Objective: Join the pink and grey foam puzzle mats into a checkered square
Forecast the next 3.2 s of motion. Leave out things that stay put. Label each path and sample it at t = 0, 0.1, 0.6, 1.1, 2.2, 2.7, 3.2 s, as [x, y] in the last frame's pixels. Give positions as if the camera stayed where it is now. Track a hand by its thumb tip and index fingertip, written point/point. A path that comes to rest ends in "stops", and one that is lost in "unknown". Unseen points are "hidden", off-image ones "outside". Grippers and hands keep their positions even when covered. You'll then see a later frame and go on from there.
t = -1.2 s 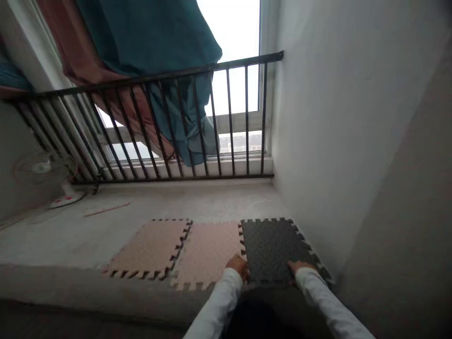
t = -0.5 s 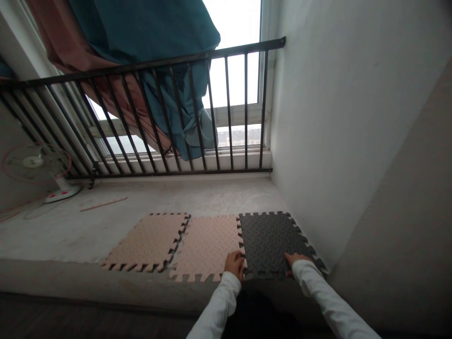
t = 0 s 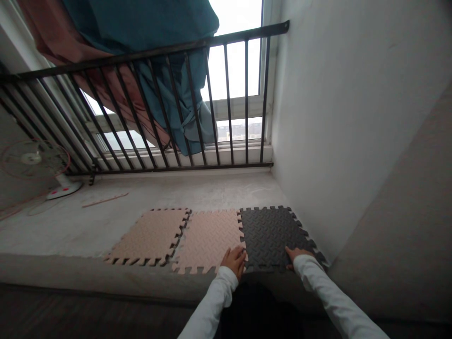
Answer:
left hand: [244, 263]/[247, 252] [245, 260]/[248, 249] [242, 233]/[242, 227] [243, 227]/[242, 222] unknown

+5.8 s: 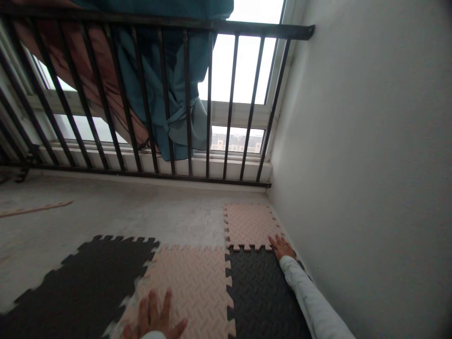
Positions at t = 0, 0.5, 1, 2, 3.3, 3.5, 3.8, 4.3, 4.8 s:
dark grey foam puzzle mat: [85, 284] [85, 284] [85, 284] [78, 297] [195, 226] [196, 224] stops
left hand: [179, 316]/[165, 293] [180, 316]/[166, 293] [181, 315]/[168, 291] outside/[113, 329] [225, 244]/[227, 237] [226, 240]/[228, 233] [227, 245]/[229, 238] [227, 245]/[230, 238] [227, 242]/[228, 230]
right hand: [274, 247]/[270, 237] [259, 249]/[270, 238] [238, 249]/[244, 241] [264, 278]/[266, 263] [256, 257]/[259, 245] stops

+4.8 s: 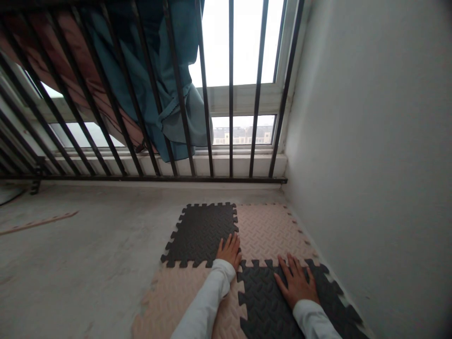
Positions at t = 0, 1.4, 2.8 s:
left hand: [238, 253]/[239, 238] [242, 219]/[238, 211] outside

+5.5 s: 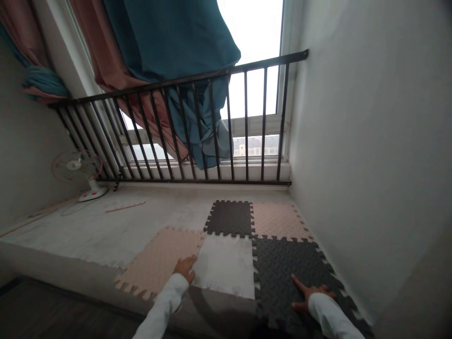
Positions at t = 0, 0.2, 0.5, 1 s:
left hand: [191, 274]/[197, 260] [215, 247]/[215, 239] [223, 233]/[219, 231] [217, 226]/[217, 223]

